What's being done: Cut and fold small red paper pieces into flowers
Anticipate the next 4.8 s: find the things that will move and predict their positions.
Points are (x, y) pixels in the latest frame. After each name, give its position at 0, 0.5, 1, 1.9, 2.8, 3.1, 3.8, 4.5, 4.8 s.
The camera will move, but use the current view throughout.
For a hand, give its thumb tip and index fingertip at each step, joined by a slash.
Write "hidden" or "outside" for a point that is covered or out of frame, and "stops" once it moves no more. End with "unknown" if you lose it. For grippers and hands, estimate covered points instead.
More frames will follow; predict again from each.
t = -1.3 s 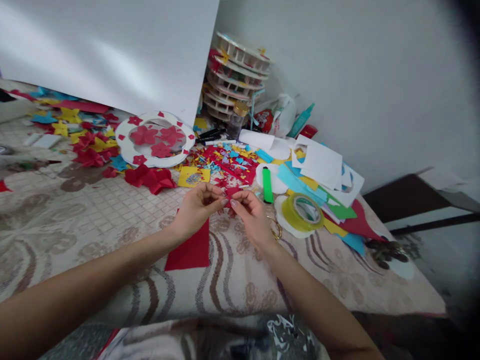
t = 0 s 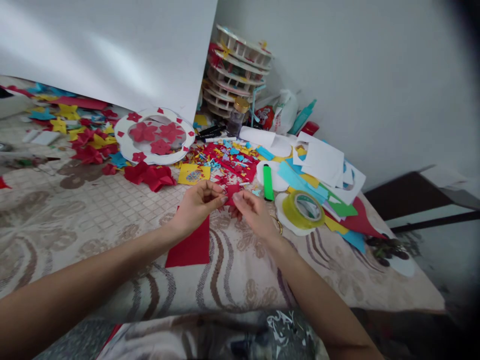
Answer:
left hand: (228, 199)/(221, 193) (229, 198)/(221, 191) (234, 201)/(227, 194) (230, 200)/(227, 205) (225, 202)/(226, 199) (227, 201)/(227, 198) (232, 206)/(232, 212) stops
right hand: (234, 196)/(232, 207) (236, 203)/(232, 210) (234, 199)/(237, 207) (236, 199)/(237, 207) (244, 204)/(238, 206) (240, 205)/(237, 202) (237, 204)/(232, 199) (239, 205)/(231, 203) (238, 209)/(225, 207)

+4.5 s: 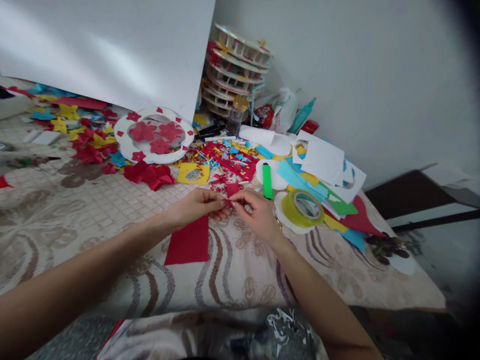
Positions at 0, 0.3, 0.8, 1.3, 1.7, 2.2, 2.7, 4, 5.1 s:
right hand: (237, 203)/(230, 201) (237, 207)/(224, 205) (235, 209)/(222, 206) (230, 202)/(232, 207) (231, 200)/(234, 207) (229, 201)/(230, 199) (233, 204)/(230, 193) (230, 202)/(232, 202) (232, 196)/(232, 196)

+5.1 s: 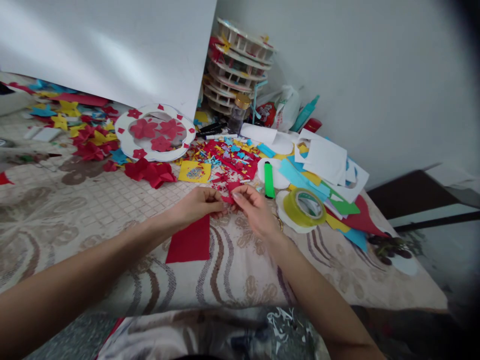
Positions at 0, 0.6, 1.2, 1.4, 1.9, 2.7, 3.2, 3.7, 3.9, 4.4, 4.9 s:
right hand: (234, 195)/(234, 194) (230, 199)/(233, 195) (233, 202)/(231, 203) (233, 201)/(231, 201) (231, 200)/(232, 201) (232, 196)/(234, 200) (232, 198)/(233, 200) (231, 197)/(235, 194) (233, 193)/(233, 191) (237, 195)/(231, 190) (234, 201)/(232, 202)

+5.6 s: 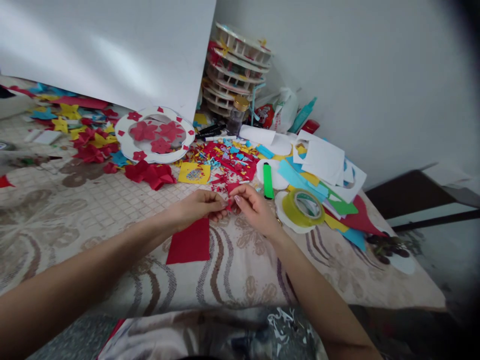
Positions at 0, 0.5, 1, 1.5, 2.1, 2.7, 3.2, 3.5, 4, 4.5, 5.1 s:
right hand: (236, 201)/(230, 197) (232, 202)/(231, 204) (231, 201)/(232, 203) (231, 199)/(231, 201) (232, 196)/(232, 200) (232, 196)/(231, 200) (230, 197)/(231, 201) (229, 197)/(231, 201) (227, 198)/(228, 203) (230, 197)/(235, 207) (231, 197)/(234, 209)

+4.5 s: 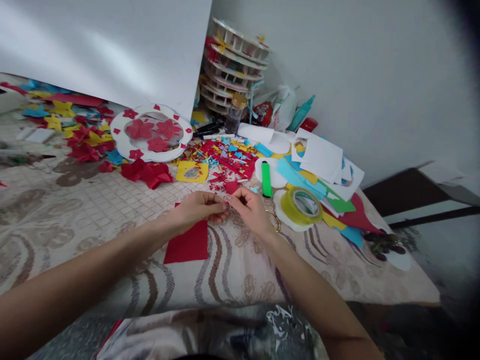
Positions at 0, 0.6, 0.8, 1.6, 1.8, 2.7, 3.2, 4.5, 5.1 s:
small red paper piece: (228, 202) (226, 202) (226, 200) (227, 202) (227, 200) (226, 193) (222, 196) (224, 191) (226, 200)
gold-handled scissors: (274, 221) (274, 221) (274, 221) (274, 221) (274, 221) (247, 182) (242, 185) (240, 193) (244, 189)
left hand: (231, 207)/(229, 211) (227, 204)/(226, 208) (230, 201)/(224, 210) (230, 206)/(225, 210) (231, 203)/(224, 208) (227, 197)/(223, 200) (228, 203)/(223, 209) (223, 189)/(218, 194) (228, 203)/(226, 207)
right hand: (228, 196)/(233, 206) (229, 195)/(232, 207) (228, 197)/(230, 207) (243, 188)/(241, 200) (257, 199)/(261, 205) (230, 198)/(233, 195) (227, 196)/(228, 201) (239, 200)/(231, 212) (228, 202)/(231, 201)

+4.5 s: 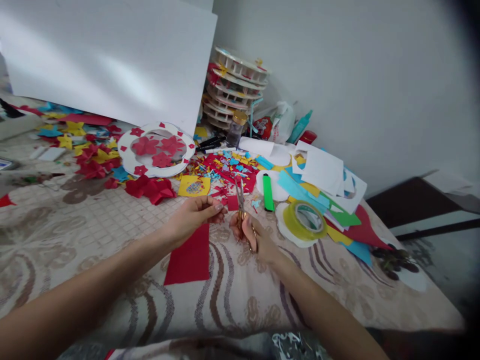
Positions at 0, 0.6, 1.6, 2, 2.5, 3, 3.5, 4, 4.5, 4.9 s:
gold-handled scissors: (242, 212) (246, 207) (246, 208) (229, 224) (229, 224) (230, 223) (230, 224) (230, 223) (231, 225) (234, 229)
left hand: (225, 206)/(220, 210) (230, 221)/(227, 223) (226, 210)/(223, 215) (223, 203)/(217, 205) (223, 205)/(218, 207) (223, 205)/(219, 208) (223, 205)/(219, 208) (224, 206)/(219, 209) (224, 206)/(221, 211) (227, 211)/(223, 214)
right hand: (241, 218)/(233, 229) (230, 219)/(233, 217) (242, 211)/(233, 223) (225, 231)/(230, 243) (225, 229)/(231, 242) (224, 230)/(232, 242) (224, 230)/(232, 243) (224, 230)/(232, 243) (226, 233)/(233, 244) (229, 237)/(238, 250)

